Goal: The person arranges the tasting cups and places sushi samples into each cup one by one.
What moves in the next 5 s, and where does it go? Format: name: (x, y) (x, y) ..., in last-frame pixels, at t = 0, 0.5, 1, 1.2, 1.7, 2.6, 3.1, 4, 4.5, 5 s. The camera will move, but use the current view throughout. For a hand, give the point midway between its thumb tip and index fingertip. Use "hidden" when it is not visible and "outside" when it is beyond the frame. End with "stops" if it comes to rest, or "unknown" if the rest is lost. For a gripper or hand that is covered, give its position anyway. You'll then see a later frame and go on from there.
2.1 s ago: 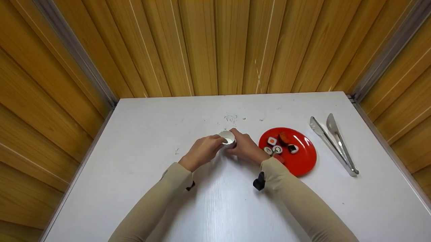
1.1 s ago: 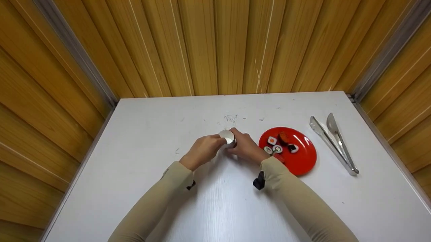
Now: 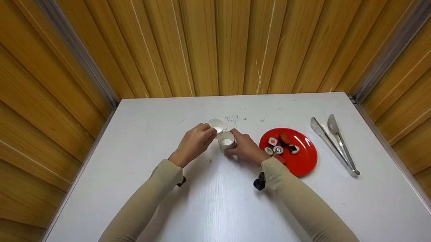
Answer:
white paper tasting cup: (215, 127) (199, 128) (185, 130) (179, 133) (165, 140) (158, 147) stops
left hand: (219, 137) (203, 137) (189, 138) (183, 141) (169, 148) (161, 155) (162, 155) (166, 147) (176, 141) (194, 138)

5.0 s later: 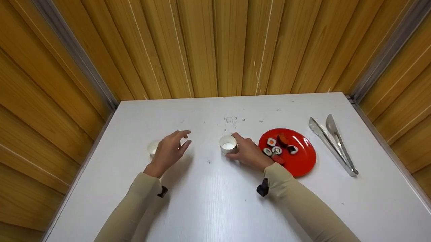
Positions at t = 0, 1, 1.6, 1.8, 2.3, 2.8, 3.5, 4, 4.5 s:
left hand: (194, 139) (222, 143) (234, 151) (236, 152) (234, 154) (233, 154) (233, 154) (232, 152) (230, 146)

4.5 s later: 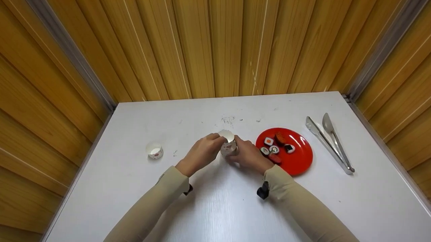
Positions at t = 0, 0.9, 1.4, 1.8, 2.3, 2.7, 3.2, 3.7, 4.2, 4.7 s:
white paper tasting cup: (226, 139) (200, 136) (192, 139) (185, 143) (180, 147) (178, 150) stops
left hand: (228, 146) (202, 144) (194, 148) (187, 152) (182, 155) (180, 158) stops

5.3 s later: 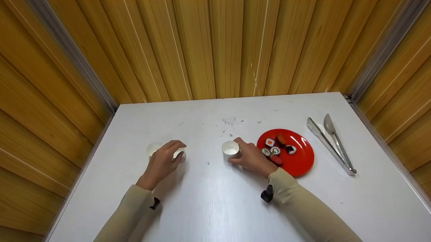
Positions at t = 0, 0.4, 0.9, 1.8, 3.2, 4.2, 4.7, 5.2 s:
white paper tasting cup: hidden hidden hidden hidden (234, 149) (234, 149) (233, 146) (227, 139)
left hand: (188, 152) (200, 148) (219, 146) (235, 152) (233, 158) (234, 157) (234, 154) (228, 146)

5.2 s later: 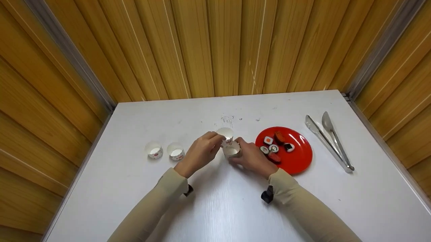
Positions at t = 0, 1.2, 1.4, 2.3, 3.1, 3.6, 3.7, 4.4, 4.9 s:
white paper tasting cup: (226, 137) (211, 139) (209, 140) (208, 146) stops
left hand: (227, 144) (212, 148) (212, 149) (211, 154) stops

